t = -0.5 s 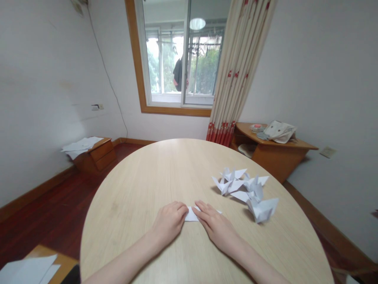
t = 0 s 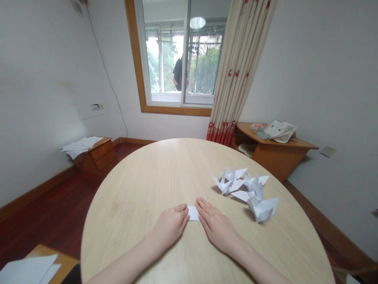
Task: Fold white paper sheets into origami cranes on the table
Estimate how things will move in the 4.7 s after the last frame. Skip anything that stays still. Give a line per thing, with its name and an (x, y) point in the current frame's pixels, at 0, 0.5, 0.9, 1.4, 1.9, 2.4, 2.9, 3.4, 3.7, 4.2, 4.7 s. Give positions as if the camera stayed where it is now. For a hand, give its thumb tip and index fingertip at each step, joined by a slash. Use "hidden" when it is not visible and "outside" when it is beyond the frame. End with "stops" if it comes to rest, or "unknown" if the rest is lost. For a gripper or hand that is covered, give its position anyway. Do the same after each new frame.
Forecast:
white paper origami crane: (193, 213) (192, 217) (192, 225) stops
left hand: (187, 215)/(190, 215) (184, 209)/(187, 205) (183, 209)/(188, 201) (186, 213)/(191, 205) (184, 225)/(191, 216) (190, 223)/(193, 219) (189, 215)/(191, 203) (188, 216)/(189, 193) (187, 215)/(190, 195) (190, 214)/(191, 205) (191, 216)/(193, 207)
right hand: (200, 217)/(192, 204) (199, 224)/(190, 217) (199, 232)/(186, 228) (201, 228)/(186, 220) (202, 226)/(188, 216) (200, 222)/(191, 221) (201, 216)/(195, 210) (201, 216)/(195, 200) (201, 216)/(191, 204) (198, 217)/(189, 209) (198, 217)/(189, 210)

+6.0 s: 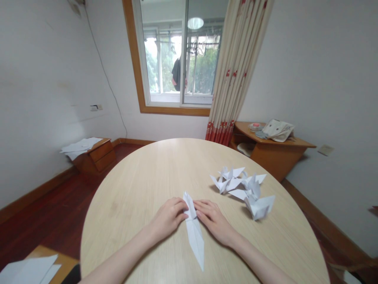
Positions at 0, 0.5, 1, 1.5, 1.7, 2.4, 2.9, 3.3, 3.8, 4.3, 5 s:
white paper origami crane: (193, 223) (194, 224) (194, 224) (197, 225) (197, 225) (197, 226) (197, 227) (197, 228) (196, 215) stops
left hand: (187, 214)/(190, 213) (192, 217)/(186, 216) (192, 218)/(193, 219) (194, 224)/(193, 222) (192, 224)/(190, 222) (191, 223)/(195, 223) (188, 226)/(195, 224) (190, 234)/(195, 224) (193, 223)/(195, 225) (190, 220)/(188, 224) (188, 220)/(190, 211)
right hand: (195, 212)/(186, 204) (198, 213)/(187, 204) (198, 211)/(192, 198) (200, 212)/(194, 208) (199, 212)/(196, 213) (199, 214)/(197, 218) (204, 224)/(198, 224) (209, 231)/(199, 224) (202, 225)/(198, 225) (200, 219)/(198, 213) (199, 218)/(192, 198)

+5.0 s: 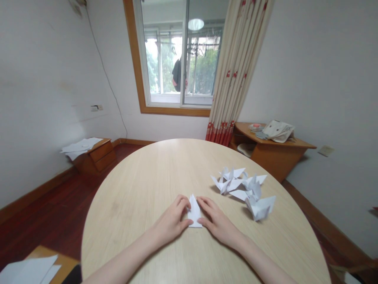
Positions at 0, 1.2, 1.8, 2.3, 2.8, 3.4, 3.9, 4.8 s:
white paper origami crane: (194, 214) (194, 214) (195, 211) (196, 207) (196, 206) (197, 204) (196, 203) (194, 212)
left hand: (189, 221)/(191, 211) (195, 226)/(197, 209) (194, 221)/(197, 211) (194, 220)/(194, 209) (200, 225)/(195, 213) (197, 218)/(198, 210) (194, 213)/(193, 197) (191, 208)/(191, 205)
right hand: (200, 219)/(192, 199) (198, 215)/(190, 203) (199, 208)/(203, 224) (198, 207)/(203, 220) (197, 210)/(197, 220) (197, 211)/(197, 216) (199, 209)/(196, 203) (198, 213)/(196, 199)

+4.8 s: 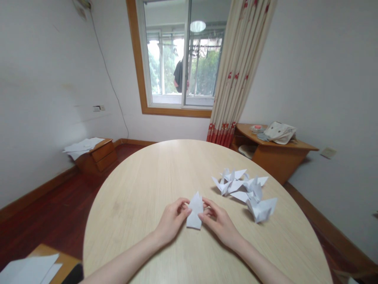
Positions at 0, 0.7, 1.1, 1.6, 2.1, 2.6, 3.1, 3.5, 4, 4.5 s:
white paper origami crane: (195, 212) (196, 214) (197, 215) (197, 215) (197, 215) (196, 219) (197, 216) (199, 214) (198, 199) (196, 195)
left hand: (192, 208)/(192, 206) (191, 211)/(188, 204) (195, 213)/(197, 213) (195, 212)/(197, 212) (193, 212)/(198, 212) (195, 209)/(195, 214) (191, 204)/(188, 208) (184, 206)/(180, 208) (181, 192)/(180, 199) (177, 191)/(176, 198)
right hand: (199, 213)/(197, 199) (197, 217)/(195, 208) (197, 218)/(195, 208) (203, 211)/(196, 209) (203, 210)/(197, 211) (199, 211)/(196, 217) (203, 206)/(204, 213) (210, 204)/(215, 210) (215, 197)/(215, 198) (216, 195)/(216, 198)

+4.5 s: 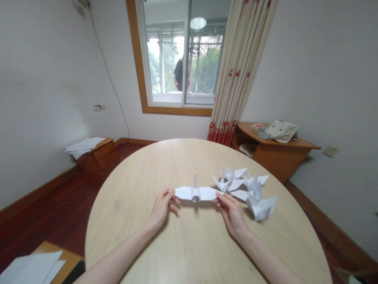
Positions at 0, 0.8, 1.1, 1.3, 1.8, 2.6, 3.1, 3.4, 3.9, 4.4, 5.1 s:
white paper origami crane: (196, 194) (196, 201) (195, 202) (196, 202) (196, 204) (195, 205) (196, 205) (196, 205) (196, 207) (195, 223) (193, 218)
left hand: (177, 189)/(176, 197) (176, 196)/(176, 209) (180, 197)/(179, 213) (183, 199)/(181, 217) (190, 208)/(179, 213) (188, 204)/(188, 205) (188, 204)/(188, 206) (188, 204)/(188, 206) (189, 204)/(189, 207) (192, 207)/(186, 208) (186, 199)/(184, 206)
right hand: (216, 194)/(216, 196) (211, 194)/(215, 203) (213, 197)/(214, 203) (207, 205)/(205, 199) (207, 203)/(204, 197) (219, 207)/(201, 200) (214, 205)/(204, 205) (210, 208)/(204, 207) (206, 206)/(204, 208) (203, 210)/(202, 218) (209, 217)/(198, 210)

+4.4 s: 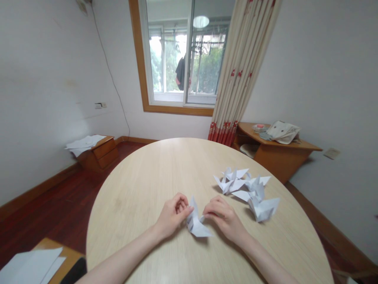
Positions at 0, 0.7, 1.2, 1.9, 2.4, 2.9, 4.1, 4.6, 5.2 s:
white paper origami crane: (197, 222) (194, 218) (196, 211) (242, 217) (253, 228) (257, 230) (237, 229) stops
left hand: (194, 207)/(187, 207) (188, 199)/(186, 206) (187, 203)/(184, 207) (215, 214)/(209, 224) (234, 231)/(229, 238) (237, 220)/(231, 229) (175, 264)/(180, 233) (177, 263)/(183, 235) (178, 263)/(183, 234)
right hand: (205, 210)/(204, 219) (212, 217)/(200, 210) (212, 210)/(211, 217) (270, 210)/(268, 214) (275, 218)/(275, 225) (277, 214)/(274, 216) (208, 283)/(202, 250) (198, 277)/(199, 244) (198, 276)/(199, 243)

